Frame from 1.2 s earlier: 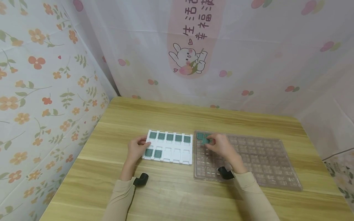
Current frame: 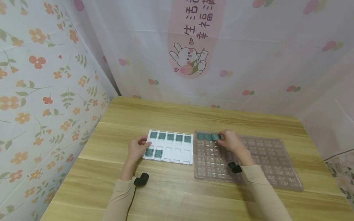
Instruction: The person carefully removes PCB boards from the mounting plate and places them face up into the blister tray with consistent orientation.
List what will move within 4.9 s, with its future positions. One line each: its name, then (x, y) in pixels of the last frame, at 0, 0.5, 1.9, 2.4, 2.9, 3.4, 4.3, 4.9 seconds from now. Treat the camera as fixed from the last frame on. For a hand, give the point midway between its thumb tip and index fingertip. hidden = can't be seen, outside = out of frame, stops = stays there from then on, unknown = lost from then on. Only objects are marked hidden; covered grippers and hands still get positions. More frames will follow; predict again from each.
right hand: (220, 138) (221, 138) (220, 138) (218, 138) (216, 139) (213, 141) (204, 146) (197, 147)

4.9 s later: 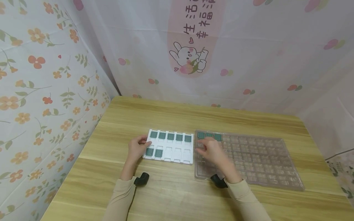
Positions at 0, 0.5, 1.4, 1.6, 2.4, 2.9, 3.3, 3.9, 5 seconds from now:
right hand: (197, 146) (192, 149) (182, 153) (180, 153) (173, 154) (169, 155) (166, 156) (163, 156) (161, 154)

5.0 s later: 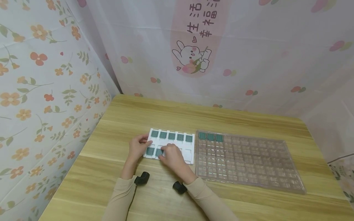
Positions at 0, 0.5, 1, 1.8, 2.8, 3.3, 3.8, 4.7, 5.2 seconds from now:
small green PCB board: (159, 152) (159, 152) (162, 151) (172, 147) (189, 142) (197, 142) (201, 142) stops
right hand: (162, 153) (161, 153) (164, 152) (175, 147) (192, 143) (199, 143) (203, 142) stops

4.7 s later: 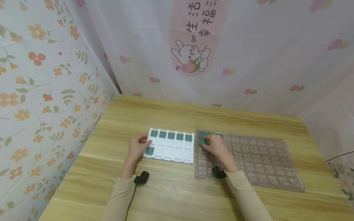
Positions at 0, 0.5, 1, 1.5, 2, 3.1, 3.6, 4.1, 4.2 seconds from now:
right hand: (205, 143) (204, 143) (202, 143) (196, 144) (189, 146) (172, 148) (165, 150) (158, 151) (158, 151)

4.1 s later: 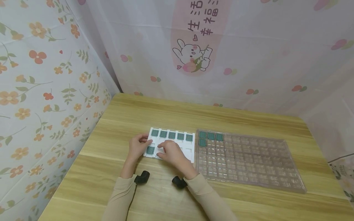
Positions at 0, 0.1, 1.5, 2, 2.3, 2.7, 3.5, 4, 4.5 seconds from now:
small green PCB board: (150, 150) (150, 150) (150, 150) (150, 150) (151, 150) (155, 150) (165, 147) (172, 144) (179, 143)
right hand: (159, 151) (158, 151) (153, 151) (153, 152) (154, 152) (158, 153) (168, 147) (174, 145) (181, 144)

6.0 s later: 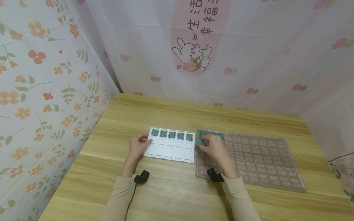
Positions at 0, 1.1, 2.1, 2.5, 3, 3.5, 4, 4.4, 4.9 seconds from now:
small green PCB board: (201, 142) (211, 142) (212, 142) (211, 142) hidden hidden hidden hidden hidden
right hand: (202, 143) (214, 143) (215, 143) (212, 142) (205, 140) (200, 138) (196, 137) (194, 137) (192, 137)

